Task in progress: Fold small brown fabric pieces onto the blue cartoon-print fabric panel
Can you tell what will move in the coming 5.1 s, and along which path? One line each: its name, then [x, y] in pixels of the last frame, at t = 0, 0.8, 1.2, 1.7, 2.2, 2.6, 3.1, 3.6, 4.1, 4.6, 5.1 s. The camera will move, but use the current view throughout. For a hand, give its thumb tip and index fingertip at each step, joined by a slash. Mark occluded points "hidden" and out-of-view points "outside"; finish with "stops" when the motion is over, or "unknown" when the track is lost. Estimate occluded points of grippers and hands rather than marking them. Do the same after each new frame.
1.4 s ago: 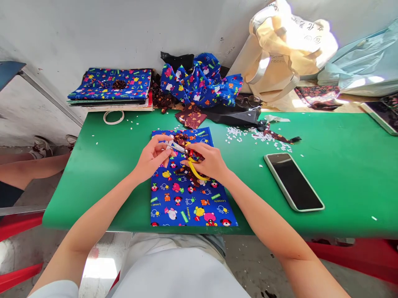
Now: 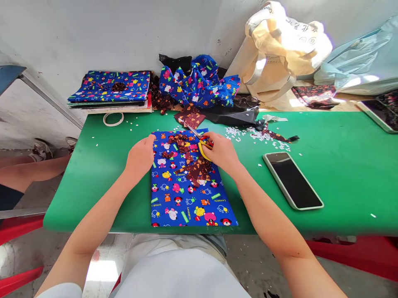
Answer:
left hand: [152, 146]/[155, 140] [179, 163]/[179, 164] [184, 167]/[181, 166] [183, 163]/[179, 162] [181, 160]/[178, 160] [180, 161]/[178, 160] [180, 162]/[178, 162] [179, 162]/[177, 161] [179, 163]/[176, 162] [178, 163]/[178, 166] [178, 165]/[176, 169]
right hand: [203, 146]/[201, 138] [187, 156]/[190, 153] [187, 154]/[187, 155] [182, 158]/[183, 155] [180, 160]/[180, 162] [180, 161]/[179, 163] [180, 163]/[180, 165] [181, 163]/[180, 165] [182, 165]/[181, 168] stops

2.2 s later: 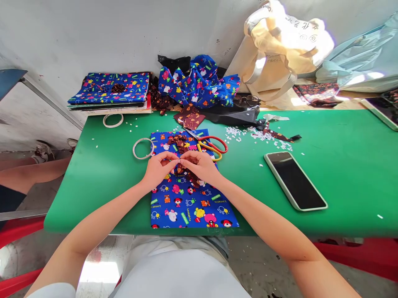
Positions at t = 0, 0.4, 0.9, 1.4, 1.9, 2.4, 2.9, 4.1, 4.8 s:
left hand: [180, 161]/[177, 161] [179, 161]/[177, 161] [179, 163]/[178, 163] [179, 163]/[177, 162] [178, 164]/[176, 163] [178, 164]/[178, 167] [177, 166]/[176, 170] stops

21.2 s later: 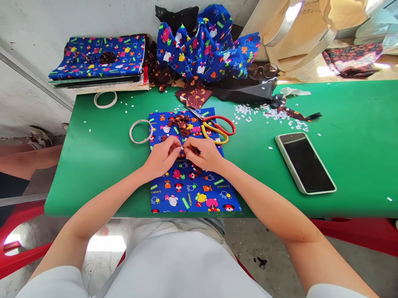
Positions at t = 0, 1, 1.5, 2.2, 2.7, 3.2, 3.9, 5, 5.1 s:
left hand: [180, 149]/[180, 151] [182, 149]/[180, 157] stops

